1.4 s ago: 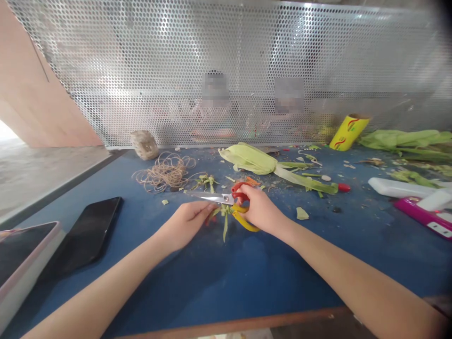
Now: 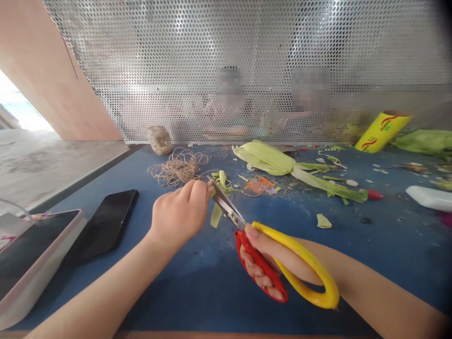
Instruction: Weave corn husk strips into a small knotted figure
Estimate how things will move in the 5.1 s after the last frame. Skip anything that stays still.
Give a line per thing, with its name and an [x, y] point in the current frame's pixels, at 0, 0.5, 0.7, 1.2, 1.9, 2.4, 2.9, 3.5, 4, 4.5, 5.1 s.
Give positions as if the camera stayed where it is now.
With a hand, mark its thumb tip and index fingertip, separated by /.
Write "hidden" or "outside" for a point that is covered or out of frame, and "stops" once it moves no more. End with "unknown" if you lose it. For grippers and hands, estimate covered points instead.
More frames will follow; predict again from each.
red and yellow handled scissors: [243, 227] [247, 222] [249, 220] [338, 141] [309, 159] [305, 170] [294, 176] [277, 186] [277, 186] [274, 200] [271, 216]
knotted corn husk figure: [218, 189] [219, 193] [216, 196] [204, 205] [204, 205] [204, 205] [204, 205] [241, 193] [251, 219] [226, 204] [224, 200]
left hand: [205, 188]/[196, 203] [209, 186]/[200, 200] [206, 187]/[198, 201] [235, 200]/[234, 203] [255, 176]/[255, 170] [215, 196]/[236, 176] [184, 197]/[199, 197] [240, 208]/[240, 210] [254, 228]/[253, 235] [230, 214]/[236, 224] [228, 210]/[232, 218]
right hand: [243, 223]/[254, 264] [244, 213]/[265, 255] [243, 210]/[269, 253] [339, 130]/[331, 169] [301, 157]/[312, 178] [299, 171]/[312, 191] unknown

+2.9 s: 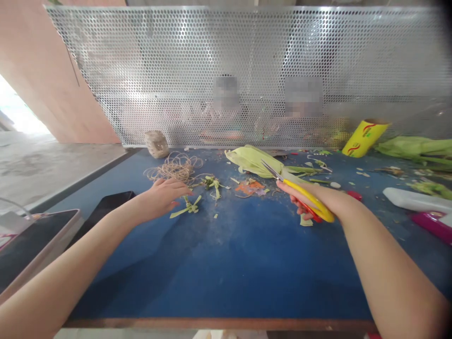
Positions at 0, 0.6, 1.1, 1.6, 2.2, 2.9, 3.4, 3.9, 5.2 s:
red and yellow handled scissors: [276, 179] [260, 187] [258, 187] [255, 200] [253, 214] [254, 215] [255, 216] hidden [255, 197]
knotted corn husk figure: [190, 207] [226, 194] [233, 217] [213, 204] [210, 200] [210, 201] [211, 201] [211, 203] [204, 197]
left hand: [176, 198]/[191, 198] [224, 207]/[226, 210] [236, 224]/[236, 231] [215, 212]/[221, 221] [214, 209]/[217, 216] [212, 209]/[216, 218] [214, 209]/[216, 219] [214, 210]/[216, 219] [208, 205]/[214, 208]

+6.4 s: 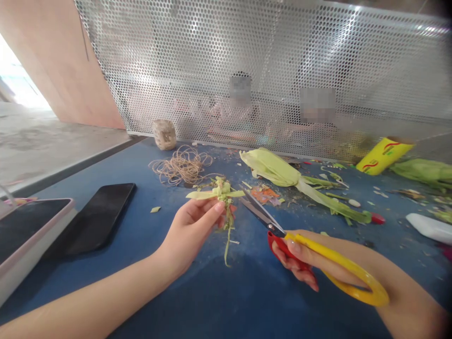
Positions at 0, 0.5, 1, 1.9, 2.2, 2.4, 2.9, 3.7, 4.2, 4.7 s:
red and yellow handled scissors: [281, 234] [282, 235] [280, 237] [284, 236] [283, 237] [283, 237] [283, 222] [311, 204] [293, 205] [290, 214]
knotted corn husk figure: [224, 195] [229, 199] [229, 199] [227, 195] [228, 196] [229, 196] [229, 197] [244, 214] [239, 220] [224, 200]
left hand: [227, 204]/[229, 207] [231, 211]/[230, 213] [232, 211]/[230, 213] [227, 206]/[226, 210] [228, 206]/[225, 211] [228, 205]/[225, 211] [230, 206]/[226, 212] [248, 221]/[242, 227] [229, 211]/[236, 225] [228, 210]/[224, 205]
right hand: [282, 246]/[288, 265] [284, 243]/[290, 270] [286, 246]/[291, 270] [284, 241]/[299, 268] [283, 243]/[302, 271] [283, 242]/[305, 272] [280, 225]/[296, 252] [320, 218]/[287, 231] [299, 214]/[290, 236] unknown

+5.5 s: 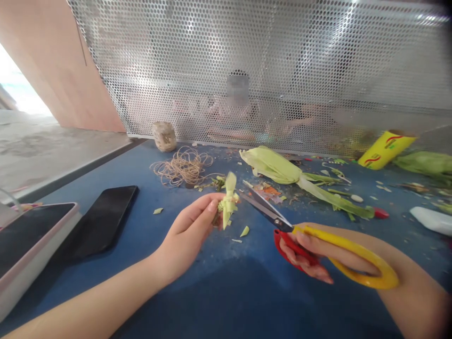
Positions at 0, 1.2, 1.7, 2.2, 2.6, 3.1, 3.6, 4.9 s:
red and yellow handled scissors: [287, 229] [278, 241] [279, 241] [280, 242] [279, 241] [280, 240] stops
knotted corn husk figure: [228, 204] [251, 226] stops
left hand: [223, 202]/[232, 207] [240, 227]/[248, 228] [239, 227]/[249, 229] [238, 223]/[243, 223] [241, 224]/[242, 226] [242, 222]/[241, 226] [240, 223]/[241, 229] [243, 222]/[243, 230]
right hand: [300, 241]/[307, 264] [282, 248]/[283, 275] unknown

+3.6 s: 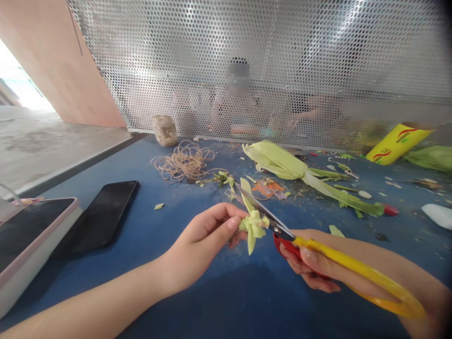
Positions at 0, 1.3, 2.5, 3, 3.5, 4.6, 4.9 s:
red and yellow handled scissors: [290, 239] [288, 236] [294, 192] [299, 200] [303, 195] [294, 240] [293, 246]
knotted corn husk figure: [253, 224] [253, 221] [241, 202] [257, 217] [259, 215] [250, 232] [250, 230]
left hand: [243, 220]/[244, 226] [247, 220]/[246, 227] [245, 214]/[246, 207] [258, 229]/[260, 224] [251, 225]/[249, 213] [247, 238]/[248, 232] [248, 238]/[244, 234]
right hand: [296, 252]/[298, 271] [293, 246]/[301, 271] [270, 209]/[284, 214] [267, 222]/[283, 213] [270, 219]/[286, 213] [299, 261]/[287, 262] [297, 284]/[286, 266]

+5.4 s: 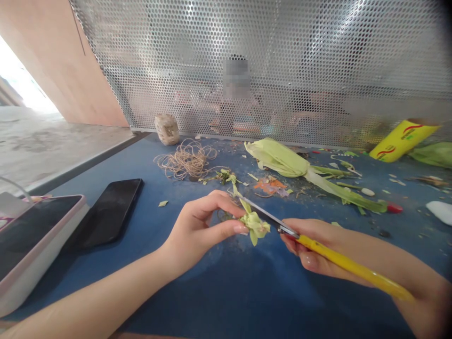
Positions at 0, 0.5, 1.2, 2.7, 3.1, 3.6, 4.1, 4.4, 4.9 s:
red and yellow handled scissors: [296, 236] [299, 235] [303, 243] [305, 244] [307, 246] [306, 248] [308, 249] [308, 248] [291, 204]
knotted corn husk figure: [254, 225] [233, 201] [224, 194] [225, 196] [226, 197] [225, 200] [232, 203] [231, 203] [220, 182]
left hand: [247, 227]/[241, 223] [232, 201]/[234, 222] [225, 196]/[225, 211] [228, 204]/[231, 215] [229, 203]/[234, 217] [234, 204]/[233, 221] [238, 209]/[231, 235] [237, 209]/[234, 233] [216, 180]/[219, 198]
right hand: [294, 266]/[289, 254] [306, 248]/[294, 254] [318, 264]/[319, 274] [319, 260]/[314, 268] [321, 261]/[318, 270] [322, 263]/[316, 272] [322, 260]/[310, 274] [322, 263]/[321, 277] [288, 218]/[307, 228]

